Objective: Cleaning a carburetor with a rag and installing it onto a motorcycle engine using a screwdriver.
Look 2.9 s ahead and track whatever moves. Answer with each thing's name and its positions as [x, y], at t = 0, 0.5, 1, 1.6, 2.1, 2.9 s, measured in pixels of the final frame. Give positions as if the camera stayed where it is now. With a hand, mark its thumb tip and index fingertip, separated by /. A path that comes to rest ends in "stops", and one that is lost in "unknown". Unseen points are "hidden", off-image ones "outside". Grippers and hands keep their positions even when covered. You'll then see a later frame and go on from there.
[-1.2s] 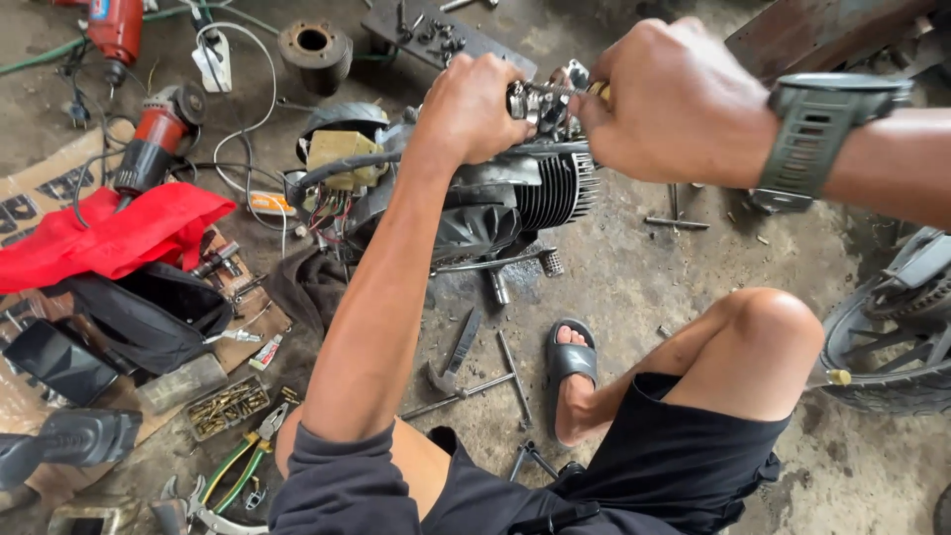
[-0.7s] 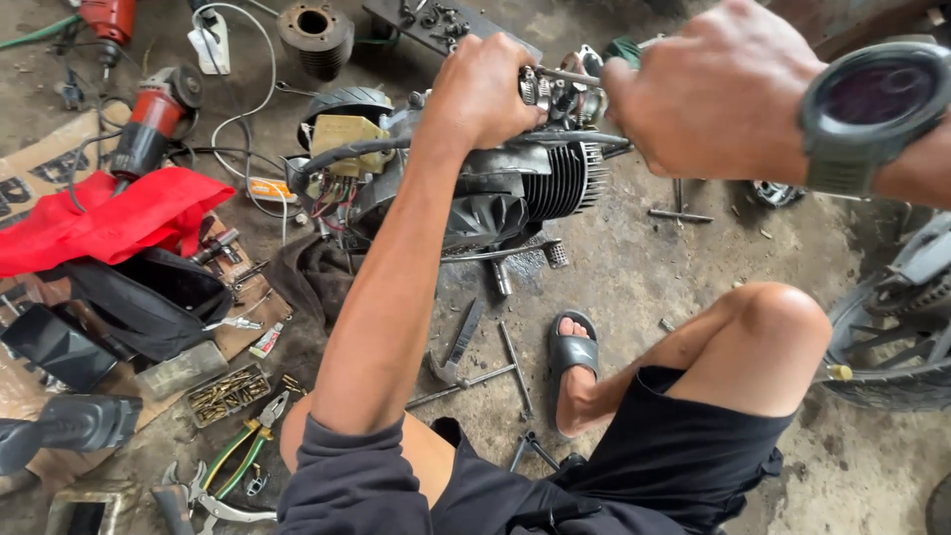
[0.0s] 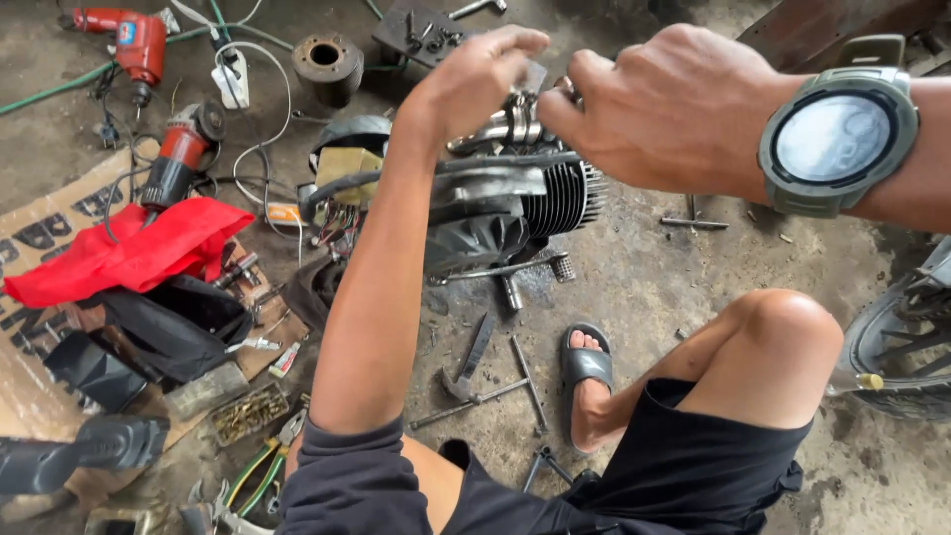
yellow-handled screwdriver: [574, 95] [554, 111] [549, 105] [593, 115] [565, 105] [543, 120]
left hand: [524, 64]/[535, 42] [570, 93]/[535, 95] [578, 94]/[555, 106] [584, 100]/[543, 115] [585, 103]/[544, 115] [587, 102]/[563, 124]
right hand: [595, 103]/[598, 90] [602, 122]/[585, 111] [597, 111]/[569, 75] [599, 118]/[612, 115] [617, 128]/[611, 103] [593, 120]/[594, 101]

